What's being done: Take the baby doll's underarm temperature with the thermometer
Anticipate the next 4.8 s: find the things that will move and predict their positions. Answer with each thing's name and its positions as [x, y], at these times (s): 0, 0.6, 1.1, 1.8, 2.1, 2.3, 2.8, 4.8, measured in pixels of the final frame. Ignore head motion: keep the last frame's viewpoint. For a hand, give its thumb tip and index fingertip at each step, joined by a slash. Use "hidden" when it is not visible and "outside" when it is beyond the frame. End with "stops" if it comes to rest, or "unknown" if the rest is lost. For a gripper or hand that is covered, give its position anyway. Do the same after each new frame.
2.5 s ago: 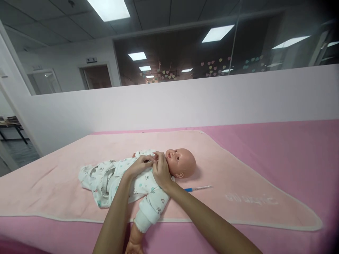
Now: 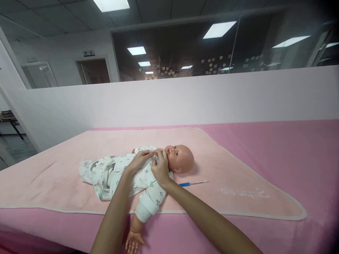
right hand: [156, 159]/[152, 154] [155, 161]/[149, 154] [156, 157]/[152, 152] [158, 158]/[152, 152] [158, 158]/[152, 153] [158, 158]/[152, 153] [145, 164]/[138, 160] [139, 162]/[136, 162]

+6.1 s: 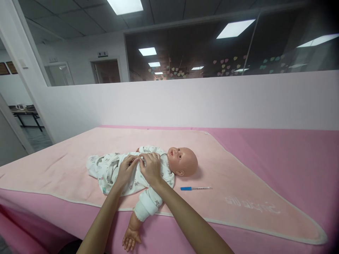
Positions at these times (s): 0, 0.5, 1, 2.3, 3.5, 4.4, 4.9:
left hand: [139, 158]/[141, 157] [124, 160]/[129, 162] [131, 166]/[133, 168] [132, 163]/[132, 162] [163, 161]/[163, 158] [149, 148]/[150, 142] [150, 145]/[153, 143]
right hand: [141, 159]/[139, 157] [149, 158]/[143, 155] [133, 169]/[132, 168] [133, 165]/[133, 164] [210, 192]/[206, 194] [162, 148]/[160, 148] [159, 149]/[158, 151]

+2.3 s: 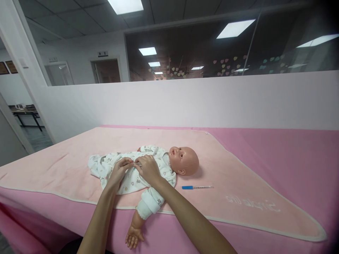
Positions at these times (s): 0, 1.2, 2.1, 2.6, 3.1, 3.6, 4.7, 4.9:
left hand: [134, 163]/[134, 161] [164, 160]/[164, 158] [151, 148]/[151, 141] [151, 145]/[155, 143] [153, 145]/[152, 148] stops
right hand: [134, 164]/[135, 163] [212, 191]/[208, 193] [164, 147]/[162, 147] [161, 148]/[159, 150] [169, 150]/[167, 150] [175, 145]/[173, 148] [171, 145]/[172, 151] [169, 145]/[171, 151]

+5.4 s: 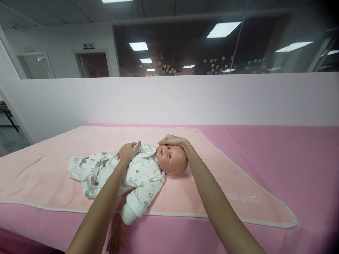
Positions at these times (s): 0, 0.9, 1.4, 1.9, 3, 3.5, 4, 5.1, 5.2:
glass thermometer with blue cap: hidden hidden hidden hidden [150, 145] [154, 128] [153, 129] [180, 188] [183, 185]
left hand: [140, 142]/[138, 146] [112, 138]/[118, 134] [146, 153]/[146, 147] [138, 144]/[138, 142] [138, 144]/[138, 142] [141, 148]/[143, 144] [142, 149]/[142, 147] [147, 154]/[148, 151] [147, 155]/[148, 152]
right hand: [156, 144]/[159, 150] [155, 148]/[158, 153] [151, 147]/[151, 149] [147, 147]/[146, 144] [156, 141]/[154, 141] [167, 125]/[164, 123] [167, 123]/[164, 123] [190, 177]/[185, 174] [193, 174]/[189, 170]

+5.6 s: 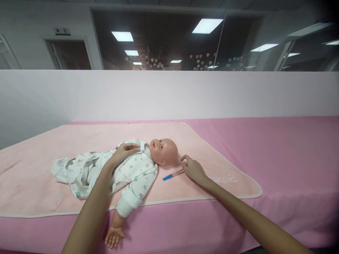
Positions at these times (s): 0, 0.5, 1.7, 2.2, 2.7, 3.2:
right hand: [186, 164]/[182, 161] [187, 164]/[183, 160] [142, 151]/[139, 147] stops

